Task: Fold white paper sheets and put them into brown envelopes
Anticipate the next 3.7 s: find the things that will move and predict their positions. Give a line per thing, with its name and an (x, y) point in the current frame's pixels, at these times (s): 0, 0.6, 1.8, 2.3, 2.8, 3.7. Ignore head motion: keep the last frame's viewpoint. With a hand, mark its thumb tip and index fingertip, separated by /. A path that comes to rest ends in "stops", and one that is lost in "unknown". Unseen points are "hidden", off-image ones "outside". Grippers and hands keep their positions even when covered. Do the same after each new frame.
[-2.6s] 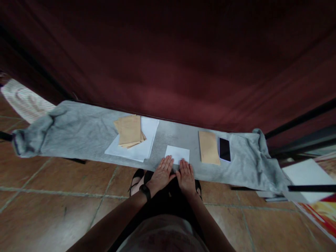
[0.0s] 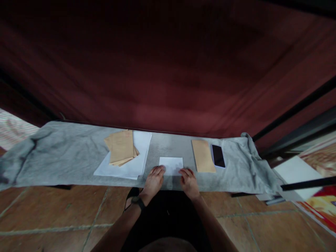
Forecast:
brown envelope: (122, 146) (122, 146) hidden (145, 168) (150, 176) (164, 200)
left hand: (161, 176)/(167, 171) (168, 170)/(167, 160) unknown
right hand: (182, 176)/(177, 171) (172, 168)/(172, 160) (175, 168)/(179, 159) (162, 174)/(161, 171) (166, 179)/(164, 178) (185, 194)/(183, 191)

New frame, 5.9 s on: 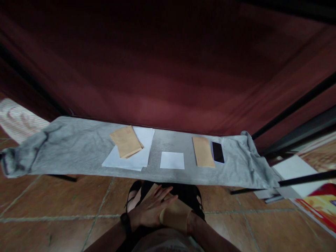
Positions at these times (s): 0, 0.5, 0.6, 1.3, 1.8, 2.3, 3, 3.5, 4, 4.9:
folded white paper: (172, 160) (172, 160) (172, 160) (173, 160) (180, 154) (174, 166) (177, 163) (180, 164) (182, 163) hidden
brown envelope: (169, 211) (168, 206) (163, 198) (142, 176) (141, 176) (142, 176) (156, 172) (159, 172) (161, 171) (163, 163)
left hand: (163, 224)/(176, 198) (163, 219)/(175, 194) (158, 207)/(167, 185) (145, 183)/(141, 165) (144, 184)/(138, 165) (145, 185)/(140, 165) (158, 182)/(155, 161) (160, 181)/(157, 161) (160, 179)/(159, 160) (155, 181)/(155, 177)

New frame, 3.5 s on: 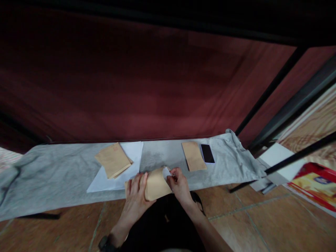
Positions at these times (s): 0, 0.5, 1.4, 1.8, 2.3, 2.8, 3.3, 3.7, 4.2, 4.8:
brown envelope: (150, 185) (151, 185) (153, 176) (158, 170) (162, 164) stops
left hand: (153, 195)/(146, 174) (152, 194)/(148, 174) (146, 197)/(148, 192) (163, 180)/(161, 179) (160, 174)/(160, 168) (156, 172)/(154, 164) (169, 158)/(169, 151) (167, 173)/(169, 165) (163, 186)/(168, 178) (164, 187)/(168, 179)
right hand: (170, 178)/(169, 174) (170, 178)/(168, 179) (172, 175)/(173, 176) (172, 177)/(173, 176) (171, 175)/(172, 177) (171, 176)/(166, 170) (171, 176)/(166, 171) (173, 172)/(168, 169) (164, 157)/(165, 151) (169, 180)/(167, 171)

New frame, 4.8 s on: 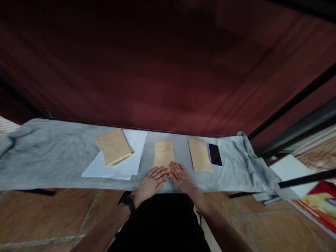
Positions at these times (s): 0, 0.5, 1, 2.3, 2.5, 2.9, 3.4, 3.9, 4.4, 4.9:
left hand: (164, 183)/(170, 176) (163, 182)/(169, 175) (164, 177)/(168, 173) (173, 162)/(175, 153) (173, 168)/(175, 159) (171, 183)/(175, 172) (169, 186)/(175, 178) (167, 181)/(173, 176) stops
right hand: (171, 176)/(170, 166) (170, 167)/(169, 158) (169, 153)/(169, 146) (178, 170)/(172, 166) (178, 169)/(173, 167) (178, 168)/(174, 167) (172, 166)/(169, 159) (170, 155)/(169, 148) (171, 162)/(169, 154) (172, 176)/(168, 168)

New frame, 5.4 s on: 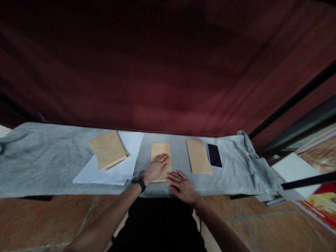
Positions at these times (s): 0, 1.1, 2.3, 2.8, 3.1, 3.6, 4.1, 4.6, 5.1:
left hand: (167, 165)/(170, 159) (157, 182)/(161, 179) (160, 191)/(163, 179) (165, 186)/(165, 175) (168, 166)/(169, 157) (171, 155)/(172, 147) (169, 167)/(172, 160) (165, 189)/(167, 175) (161, 193)/(162, 178)
right hand: (170, 188)/(165, 180) (171, 180)/(166, 179) (165, 190)/(163, 180) (166, 190)/(165, 180) (165, 190)/(164, 180) (166, 190)/(164, 179) stops

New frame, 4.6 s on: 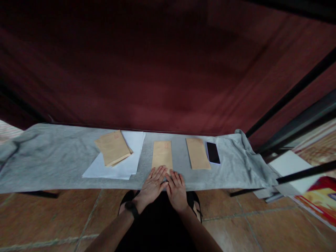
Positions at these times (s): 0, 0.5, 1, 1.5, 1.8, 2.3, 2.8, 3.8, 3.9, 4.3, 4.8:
left hand: (167, 183)/(168, 171) (163, 186)/(163, 173) (165, 190)/(166, 176) (167, 193)/(166, 177) (167, 193)/(167, 177) (166, 191)/(167, 177) (166, 191)/(167, 176) (164, 185)/(167, 177) (163, 184)/(167, 175) (168, 167)/(169, 158) (172, 152)/(172, 145)
right hand: (168, 184)/(166, 175) (169, 185)/(169, 174) (161, 181)/(161, 171) (163, 176)/(165, 166) (163, 167)/(166, 158) (164, 157)/(167, 149) (165, 152)/(168, 146) (165, 180)/(165, 170) (167, 184)/(166, 173) (169, 184)/(166, 175) (170, 183)/(166, 174)

